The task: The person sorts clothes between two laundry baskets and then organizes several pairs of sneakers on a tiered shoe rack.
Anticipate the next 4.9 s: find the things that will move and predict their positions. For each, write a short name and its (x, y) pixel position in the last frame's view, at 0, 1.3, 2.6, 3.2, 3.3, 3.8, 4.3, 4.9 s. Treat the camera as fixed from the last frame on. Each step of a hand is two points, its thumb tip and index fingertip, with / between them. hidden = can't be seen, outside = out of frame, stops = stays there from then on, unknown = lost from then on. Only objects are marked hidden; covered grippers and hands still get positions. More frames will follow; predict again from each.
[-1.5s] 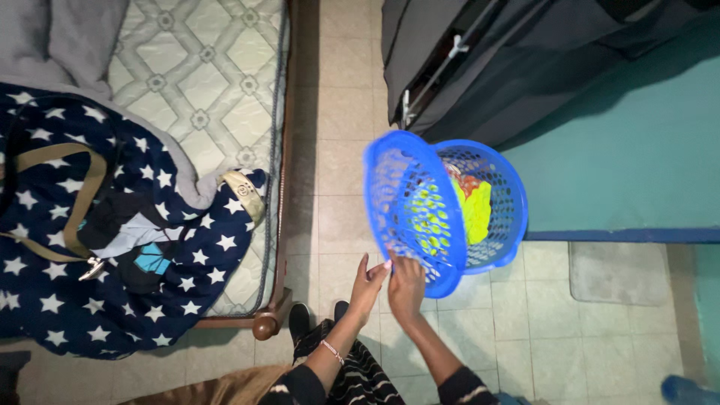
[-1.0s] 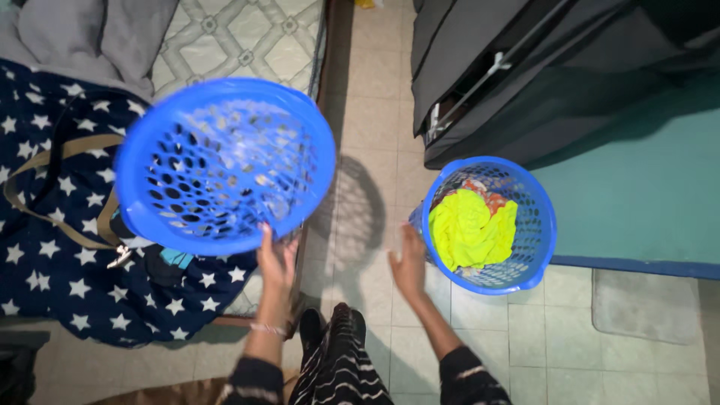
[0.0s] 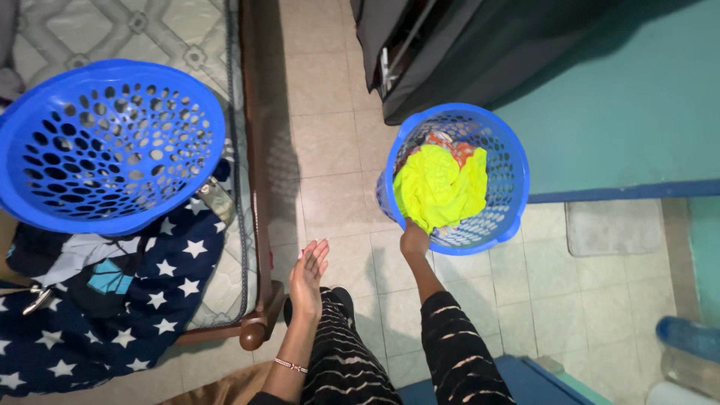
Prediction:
tall blue laundry basket: (456, 180) (415, 231) stops
neon yellow shirt: (440, 187) (391, 257) (407, 235) (410, 227) (411, 228) (415, 222) (426, 224) (487, 229)
orange patterned garment: (454, 149) (454, 149) (490, 232) (193, 230) (186, 228) (220, 230) stops
left hand: (300, 254)/(315, 241) (366, 229)/(364, 228) (428, 275)/(398, 226) (205, 260)/(171, 250) (208, 259)/(175, 258) (307, 251)/(292, 245) (438, 258)/(444, 239) (552, 208)/(568, 178)
right hand: (409, 226)/(406, 214) (402, 265)/(398, 249) (498, 253)/(489, 226) (375, 249)/(372, 246) (384, 241)/(383, 239) (390, 245)/(398, 227) (457, 263)/(456, 248) (535, 220)/(540, 199)

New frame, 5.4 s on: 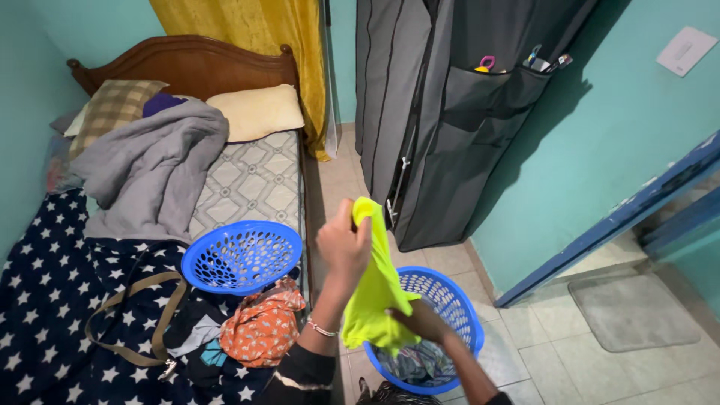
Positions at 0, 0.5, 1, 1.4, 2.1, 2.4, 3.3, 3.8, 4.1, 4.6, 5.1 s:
neon yellow shirt: (376, 287) (377, 297) (416, 299) (407, 307) (354, 303) (370, 309) (367, 320) (363, 309) (355, 301) (400, 284) (353, 330)
left hand: (367, 215)/(356, 213) (334, 214)/(340, 214) (401, 311)/(379, 273) (327, 280)/(331, 277) (321, 243)/(328, 256) (340, 264)/(342, 248) (389, 272)/(393, 260) (317, 277)/(317, 279) (374, 276)/(364, 268) (342, 293)/(342, 274) (338, 317)/(343, 298)
right hand: (387, 316)/(390, 311) (443, 260)/(439, 249) (442, 237)/(428, 225) (531, 243)/(524, 235) (417, 269)/(405, 267) (411, 258)/(396, 253) (397, 281)/(392, 274) (406, 263)/(401, 243) (366, 287)/(363, 277) (429, 267)/(444, 254) (355, 339)/(364, 320)

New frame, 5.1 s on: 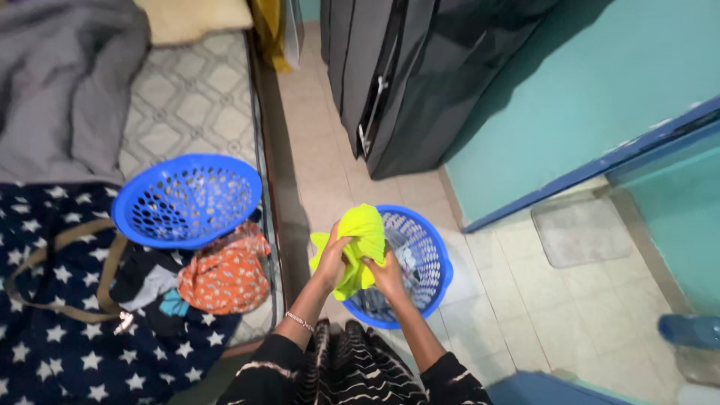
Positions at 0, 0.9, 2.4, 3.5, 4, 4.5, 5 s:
neon yellow shirt: (358, 247) (389, 277) stops
black, teal and gray garments: (153, 290) (153, 290) (81, 327) (251, 389) outside outside (276, 374)
left hand: (349, 239)/(352, 220) (233, 301)/(249, 290) (166, 329)/(170, 316) (230, 295)/(253, 288) (251, 309)/(250, 305) (237, 342)/(230, 346) (212, 322)/(200, 336)
right hand: (365, 258)/(373, 240) (316, 272)/(312, 272) (196, 346)/(185, 318) (287, 303)/(274, 278) (307, 299)/(297, 267) (315, 278)/(326, 287) (336, 259)/(341, 253)

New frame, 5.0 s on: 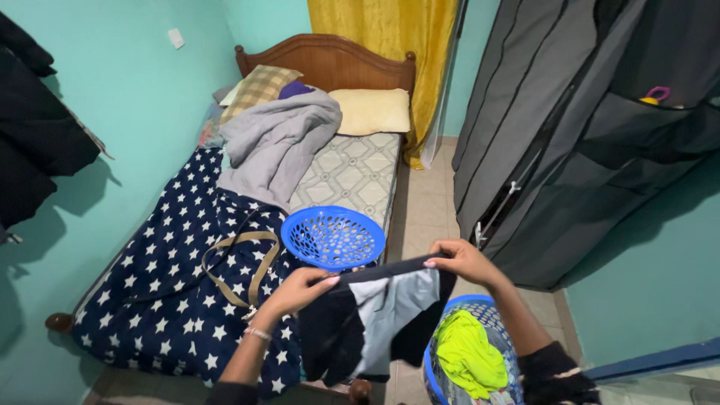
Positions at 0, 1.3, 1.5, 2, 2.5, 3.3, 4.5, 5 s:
orange patterned garment: (327, 309) (327, 309) (327, 309) (327, 309) (327, 309) (327, 309) (371, 331) (379, 359)
black, teal and gray garments: (371, 318) (399, 295) (396, 291) (383, 350) (418, 302) (500, 374) stops
left hand: (336, 281)/(324, 292) (401, 299)/(392, 293) (390, 289)/(383, 291) (375, 298)/(373, 292) (433, 334)/(433, 312) (392, 368)/(377, 350) (408, 387)/(410, 376) (336, 322)/(362, 309)
right hand: (428, 265)/(432, 266) (399, 310)/(402, 293) (400, 327)/(395, 299) (414, 329)/(412, 321) (439, 308)/(438, 307) (481, 366)/(478, 371) (419, 361)/(415, 357) (426, 389)/(419, 372)

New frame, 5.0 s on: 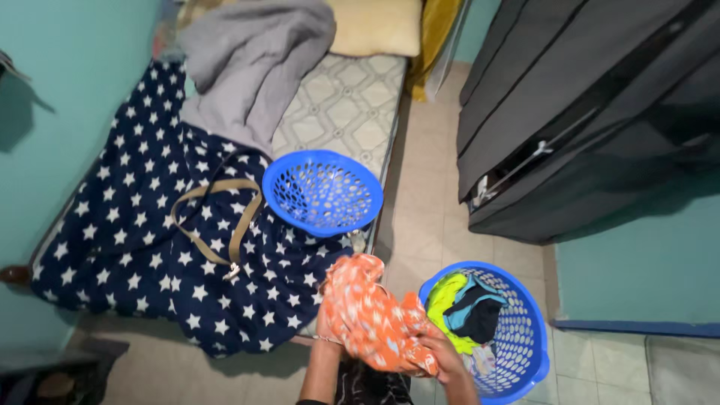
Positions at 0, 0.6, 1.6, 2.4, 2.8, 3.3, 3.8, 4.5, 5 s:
blue perforated basket lid: (323, 192) (323, 192) (323, 192) (323, 192) (323, 192) (323, 192) (320, 200) (480, 297) (540, 314)
orange patterned garment: (374, 315) (421, 297) (503, 328) (478, 383) (454, 370) (484, 368) stops
left hand: (329, 280)/(357, 266) (372, 278)/(380, 276) (538, 352)/(519, 295) (489, 372)/(483, 359) (415, 363)/(417, 361) (327, 291)/(335, 291) (319, 248)/(317, 246) (407, 322)/(409, 325) (451, 302)/(454, 282)
right hand: (418, 336)/(410, 319) (487, 286)/(480, 272) (532, 329)/(551, 296) (495, 402)/(505, 381) (479, 375)/(508, 360) (455, 356)/(455, 348) (436, 339)/(432, 333) (536, 373)/(537, 379) outside

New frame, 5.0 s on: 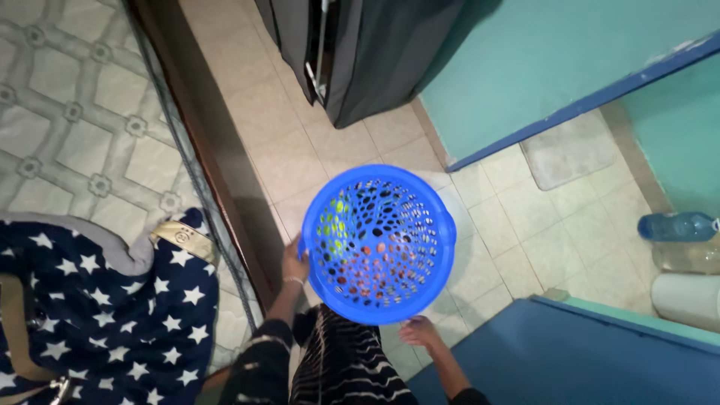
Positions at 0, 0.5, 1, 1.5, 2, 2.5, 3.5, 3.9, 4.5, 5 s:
blue perforated basket lid: (378, 244) (369, 227) (383, 212) (435, 165) (421, 143) (423, 147) (360, 303) (360, 303) hidden hidden
tall blue laundry basket: (380, 247) (368, 234) (382, 222) (433, 174) (421, 151) (422, 152) (345, 309) (345, 309) hidden hidden
tan belt with metal buckle: (20, 337) (20, 337) (20, 337) (20, 337) (20, 337) (20, 337) (20, 337) (20, 337) outside outside
left hand: (305, 250)/(299, 228) (323, 275)/(309, 272) (322, 241)/(304, 231) (381, 185)/(352, 172) (382, 206)/(366, 209) (402, 222)/(398, 225) outside/(138, 399) outside outside outside
right hand: (400, 319)/(402, 323) (426, 216)/(446, 198) (440, 231)/(453, 227) (426, 238)/(430, 247) (431, 215)/(422, 218) (468, 193)/(464, 210) (297, 330)/(286, 327) (185, 381)/(179, 383) outside outside

